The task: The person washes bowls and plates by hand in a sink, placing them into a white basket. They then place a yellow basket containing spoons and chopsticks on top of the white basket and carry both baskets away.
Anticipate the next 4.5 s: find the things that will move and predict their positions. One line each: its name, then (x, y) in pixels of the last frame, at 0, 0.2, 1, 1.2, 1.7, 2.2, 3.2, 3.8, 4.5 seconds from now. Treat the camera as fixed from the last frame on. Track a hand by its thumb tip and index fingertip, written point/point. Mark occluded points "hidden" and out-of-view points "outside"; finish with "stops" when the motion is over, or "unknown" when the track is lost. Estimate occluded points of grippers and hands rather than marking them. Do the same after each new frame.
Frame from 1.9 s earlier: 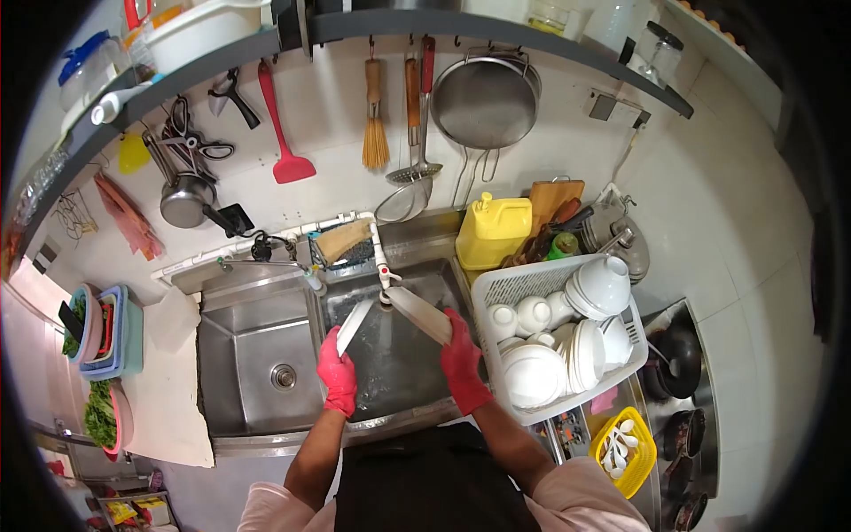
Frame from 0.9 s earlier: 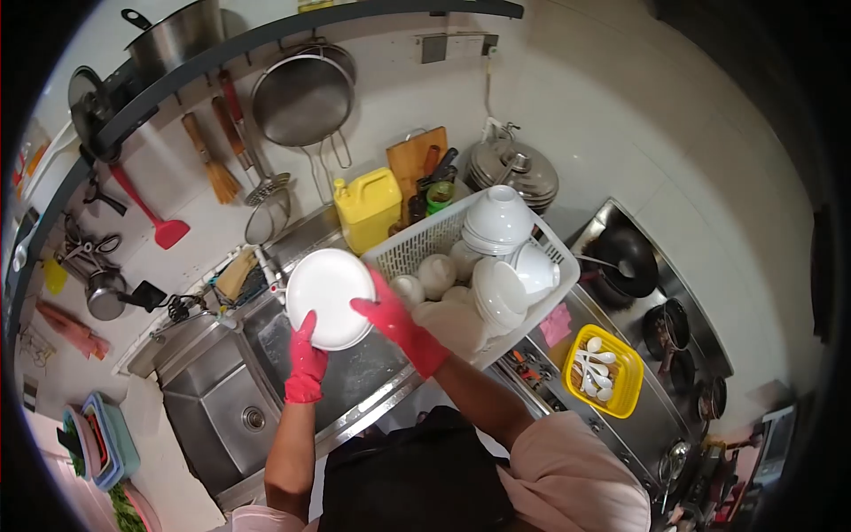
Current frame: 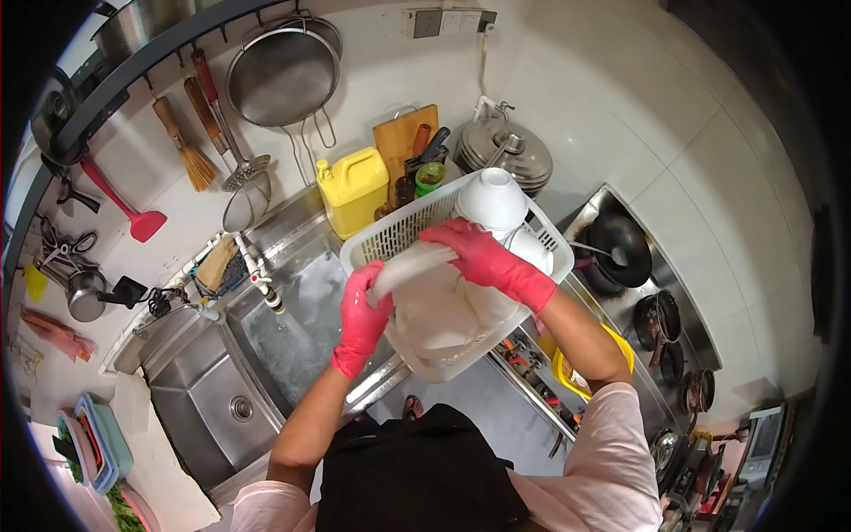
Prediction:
white plate: (410, 270) (427, 298) (436, 317) stops
yellow basket of spoons and chopsticks: (585, 366) (585, 366) (585, 366) (585, 366) (585, 366) (597, 360) (475, 206) (399, 219) (405, 221)
left hand: (393, 294)/(380, 264) (416, 334)/(416, 303) (440, 375)/(445, 362) (333, 331)/(332, 325) (267, 276)/(264, 265) (260, 289)/(260, 260) (264, 287)/(254, 273) (343, 249)/(344, 244) (350, 251)/(340, 239)
right hand: (453, 260)/(428, 237) (455, 282)/(438, 275) (473, 322)/(447, 307) (460, 321)/(437, 303) (522, 309)/(521, 288) (591, 379)/(580, 375) (499, 259)/(490, 248) (412, 264)/(411, 262) (535, 298)/(524, 291)

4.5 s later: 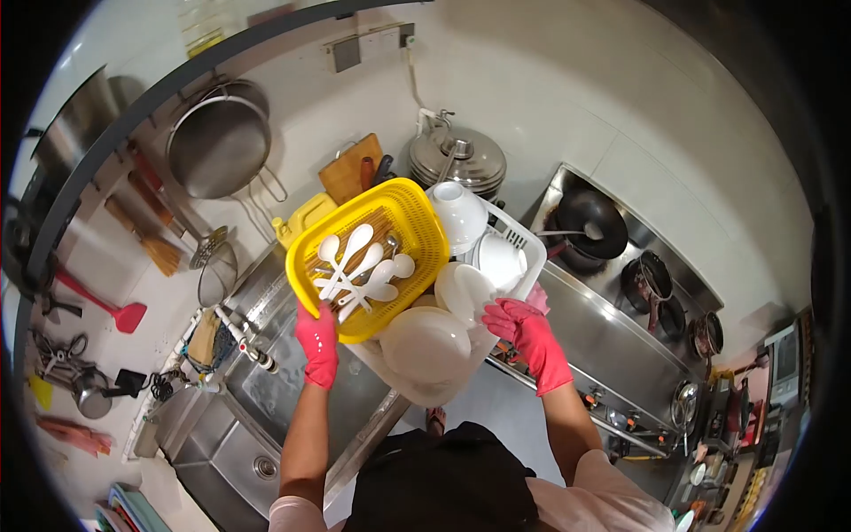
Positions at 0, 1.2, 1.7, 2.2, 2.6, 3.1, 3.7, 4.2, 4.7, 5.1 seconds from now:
left hand: (322, 304)/(309, 294) (284, 401)/(290, 405) (295, 418)/(292, 415) (319, 403)/(319, 403) (318, 403)/(318, 404) (320, 398)/(322, 401) (317, 399)/(322, 402) (323, 402)/(327, 405) (321, 398)/(326, 401) (335, 405)/(338, 406)
right hand: (510, 305)/(498, 301) (308, 379)/(310, 384) (340, 383)/(345, 385) (331, 388)/(334, 386) (339, 394)/(334, 387) (338, 391)/(336, 382) (330, 392)/(331, 386) (331, 397)/(334, 395) (332, 392)/(333, 387) (332, 397)/(328, 387)

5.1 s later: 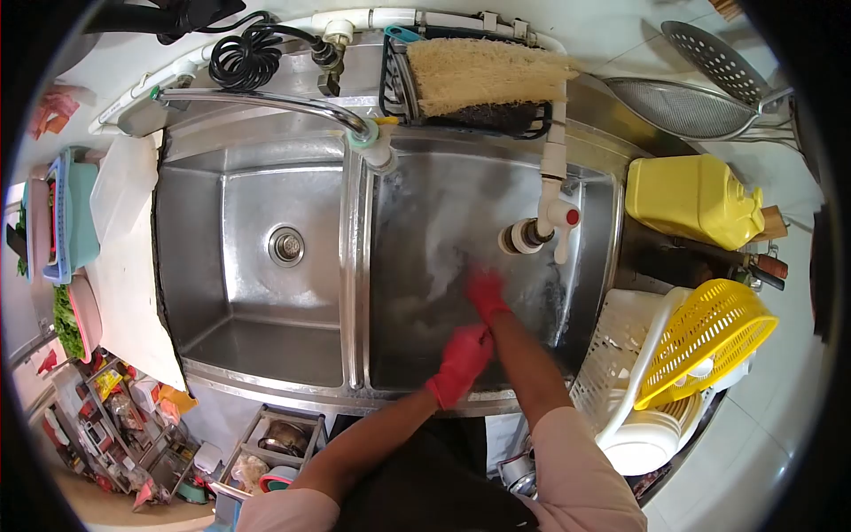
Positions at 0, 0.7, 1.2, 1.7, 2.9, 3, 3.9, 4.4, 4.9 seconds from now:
round metal sink stopper: (472, 274) (455, 285) (457, 114) (440, 120) hidden hidden hidden hidden hidden
left hand: (491, 338)/(491, 339) (521, 396)/(521, 390) (445, 382)/(450, 356) (429, 355)/(435, 338) (627, 249)/(564, 184) (516, 248)/(477, 205) (472, 234)/(494, 226) (469, 217)/(495, 217) (475, 223)/(497, 215)
right hand: (466, 280)/(472, 262) (473, 273)/(474, 276) (478, 116)/(488, 94) (462, 149)/(473, 107) (499, 256)/(501, 243) (494, 250)/(502, 235) (493, 246)/(487, 229) (495, 221)/(502, 208) (486, 245)/(487, 229)

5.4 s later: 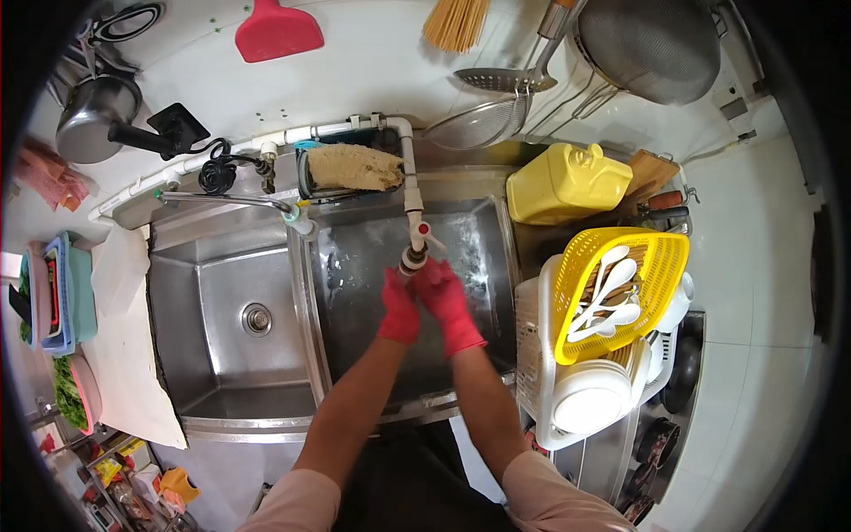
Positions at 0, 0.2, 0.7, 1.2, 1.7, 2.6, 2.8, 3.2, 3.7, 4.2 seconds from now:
left hand: (387, 267)/(402, 259) (384, 268)/(396, 257) (395, 282)/(409, 277) (469, 286)/(470, 282) (391, 255)/(407, 257) (406, 280)/(401, 262) (382, 289)/(382, 282) (374, 312)/(382, 309) (417, 279)/(417, 265) (424, 280)/(424, 265)
right hand: (417, 276)/(421, 262) (392, 267)/(399, 258) (451, 298)/(445, 294) (458, 285)/(445, 279) (410, 262)/(405, 256) (395, 268)/(403, 258) (386, 312)/(379, 310) (440, 313)/(440, 311) (399, 271)/(406, 259) (414, 265)/(420, 257)

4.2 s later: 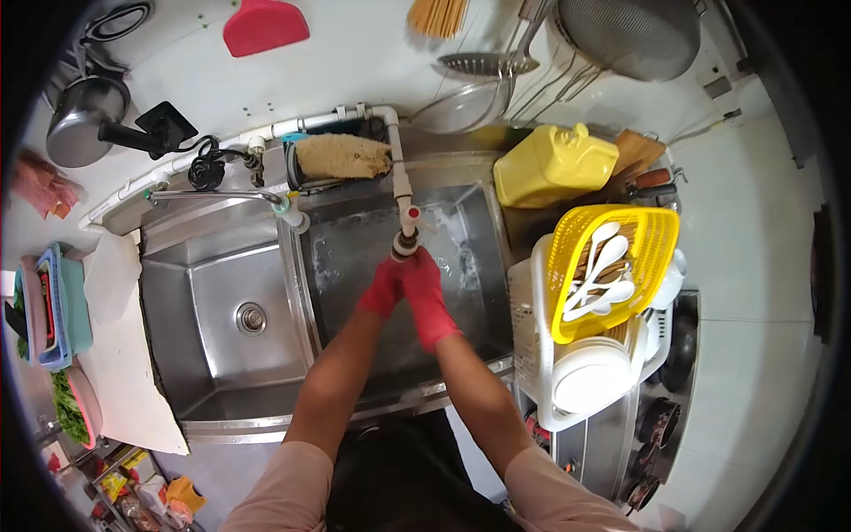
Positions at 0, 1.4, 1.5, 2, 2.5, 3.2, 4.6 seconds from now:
left hand: (416, 267)/(416, 252) (441, 416)/(441, 381) (416, 408)/(415, 379) (504, 460)/(518, 432) (347, 383)/(349, 384) (469, 358)/(462, 343) (598, 277)/(578, 278)
right hand: (405, 252)/(411, 245) (581, 515)/(603, 503) (591, 525)/(623, 514) (577, 510)/(612, 495) (476, 441)/(468, 421) (679, 418)/(678, 399) (686, 295)/(679, 282)

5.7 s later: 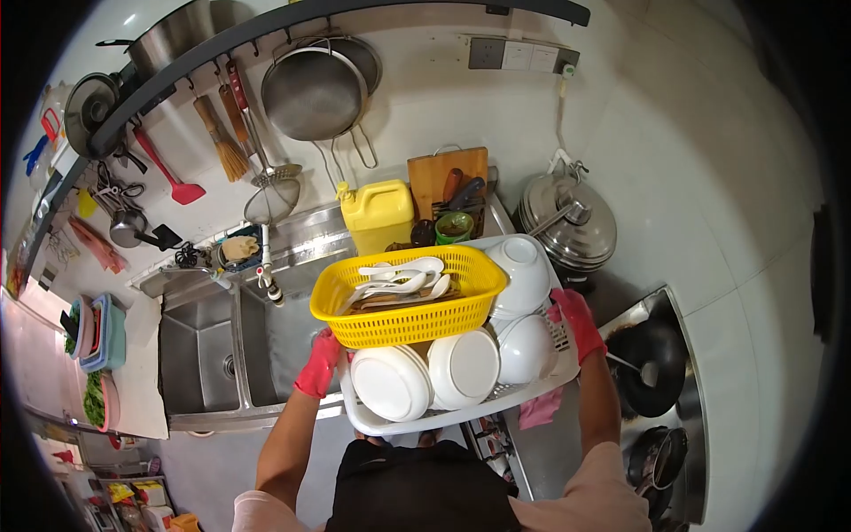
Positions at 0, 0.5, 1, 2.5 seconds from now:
white plate: (388, 384) (388, 399) (347, 448) outside
yellow basket of spoons and chopsticks: (408, 295) (408, 308) (364, 350) (107, 511)
white basket of dishes: (456, 340) (453, 351) (405, 405) (109, 506)
left hand: (342, 324)/(354, 328) (337, 339)/(344, 334) (283, 397)/(290, 394) unknown
right hand: (556, 291)/(555, 301) (548, 297)/(551, 305) (521, 338)/(521, 341) (78, 466)/(81, 466)

